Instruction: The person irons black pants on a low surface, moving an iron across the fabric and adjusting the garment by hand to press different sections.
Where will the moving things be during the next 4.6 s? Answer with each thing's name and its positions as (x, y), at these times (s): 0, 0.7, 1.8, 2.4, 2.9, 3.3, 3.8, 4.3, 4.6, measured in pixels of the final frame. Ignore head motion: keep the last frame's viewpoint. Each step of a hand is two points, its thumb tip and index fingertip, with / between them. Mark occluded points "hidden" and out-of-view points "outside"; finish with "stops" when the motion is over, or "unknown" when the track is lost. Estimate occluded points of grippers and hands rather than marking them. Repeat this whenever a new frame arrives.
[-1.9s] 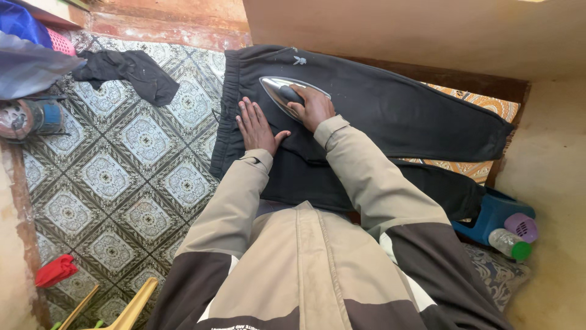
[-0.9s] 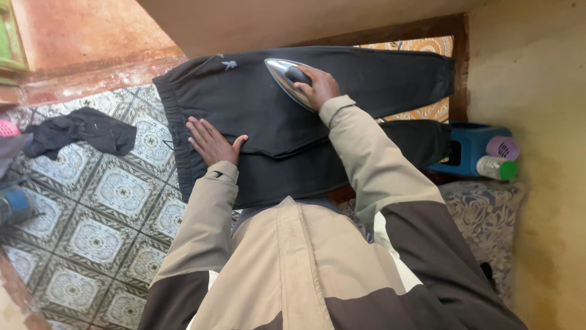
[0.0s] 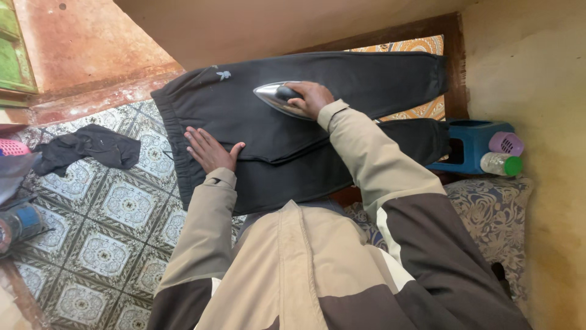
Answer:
silver clothes iron: (287, 97) (317, 91) (421, 78) (349, 86) (353, 84) (354, 90) (365, 83) (362, 84) (335, 111)
left hand: (244, 142)/(197, 129) (303, 154)/(284, 126) (302, 157)/(286, 130) (331, 150)/(319, 117) (330, 152)/(318, 120) (325, 152)/(311, 128) (323, 153)/(310, 129) (320, 148)/(307, 128) (305, 147)/(276, 126)
right hand: (289, 102)/(286, 84) (319, 95)/(318, 78) (424, 79)/(432, 65) (348, 95)/(347, 78) (354, 88)/(355, 71) (358, 94)/(357, 78) (370, 86)/(368, 70) (362, 88)/(364, 71) (335, 119)/(331, 104)

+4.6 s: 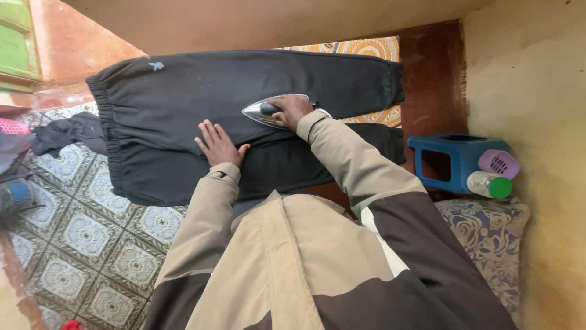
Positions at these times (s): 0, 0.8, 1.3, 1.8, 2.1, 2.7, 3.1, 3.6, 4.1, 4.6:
silver clothes iron: (274, 111) (283, 103) (336, 70) (354, 82) (365, 85) (368, 73) (373, 72) (336, 77) (370, 87) (350, 124)
left hand: (249, 147)/(216, 125) (238, 157)/(213, 137) (236, 153)/(218, 133) (264, 116)/(255, 93) (269, 108)/(263, 69) (270, 111)/(260, 63) (268, 115)/(258, 66) (268, 113)/(258, 64) (268, 115)/(259, 67) (265, 111)/(258, 72)
right hand: (274, 120)/(269, 104) (284, 113)/(281, 95) (339, 71)/(343, 55) (355, 78)/(363, 76) (367, 78)/(375, 78) (368, 64)/(379, 64) (375, 65)/(388, 64) (332, 73)/(343, 72) (368, 81)/(379, 80) (348, 125)/(356, 121)

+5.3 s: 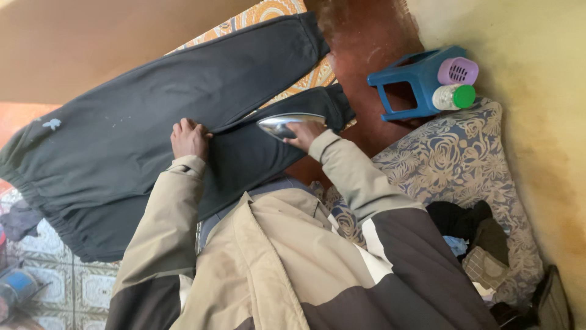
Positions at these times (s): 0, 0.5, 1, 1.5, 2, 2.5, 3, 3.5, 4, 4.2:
silver clothes iron: (289, 126) (287, 123) (279, 137) (264, 137) (253, 153) (249, 158) (214, 177) (258, 177) (234, 175) (216, 174)
black pants: (179, 142) (175, 149) (174, 150) (165, 152) (163, 163) (158, 168) (150, 188) stops
left hand: (211, 137)/(204, 133) (211, 134)/(206, 132) (211, 134)/(206, 133) (192, 190)/(171, 174) (134, 198)/(127, 189) (146, 152)/(144, 154) (179, 185)/(166, 168) (184, 185)/(172, 164) (207, 214)/(197, 202) (200, 224)/(191, 217)
right hand: (285, 140)/(291, 130) (294, 134)/(289, 128) (286, 148)/(277, 139) (266, 149)/(268, 142) (255, 162)/(258, 150) (248, 172)/(253, 157) (213, 194)/(218, 176) (262, 191)/(260, 172) (234, 186)/(237, 168) (216, 179)/(220, 162)

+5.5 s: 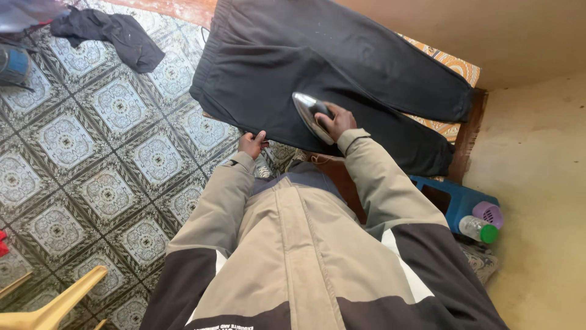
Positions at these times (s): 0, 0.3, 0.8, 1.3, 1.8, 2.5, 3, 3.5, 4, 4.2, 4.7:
silver clothes iron: (314, 116) (302, 117) (297, 122) (300, 116) (295, 118) (296, 129) (309, 110) (317, 113) (310, 113) (303, 121) (312, 124)
black pants: (320, 84) (330, 82) (325, 82) (331, 81) (338, 93) (336, 91) (355, 95) stops
left hand: (264, 129)/(264, 135) (268, 128)/(269, 134) (267, 132)/(267, 138) (266, 130)/(267, 136) (271, 147)/(268, 152) (244, 143)/(249, 150) (266, 117)/(263, 105) (265, 114)/(266, 92) stops
right hand: (316, 116)/(320, 103) (301, 122)/(307, 107) (302, 132)/(300, 114) (301, 121)/(301, 102) (296, 124)/(295, 107) (298, 141)/(293, 123) (306, 121)/(309, 102) (315, 121)/(319, 105) (310, 120)/(315, 104) (303, 133)/(301, 114) (312, 135)/(310, 118)

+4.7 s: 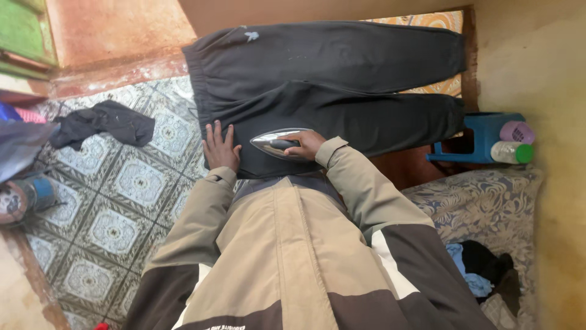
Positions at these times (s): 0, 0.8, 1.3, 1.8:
silver clothes iron: (281, 143) (315, 127) (319, 126) (325, 120)
right hand: (284, 154)/(277, 138) (315, 139)/(312, 121) (318, 135)/(320, 119) (324, 125)/(327, 110)

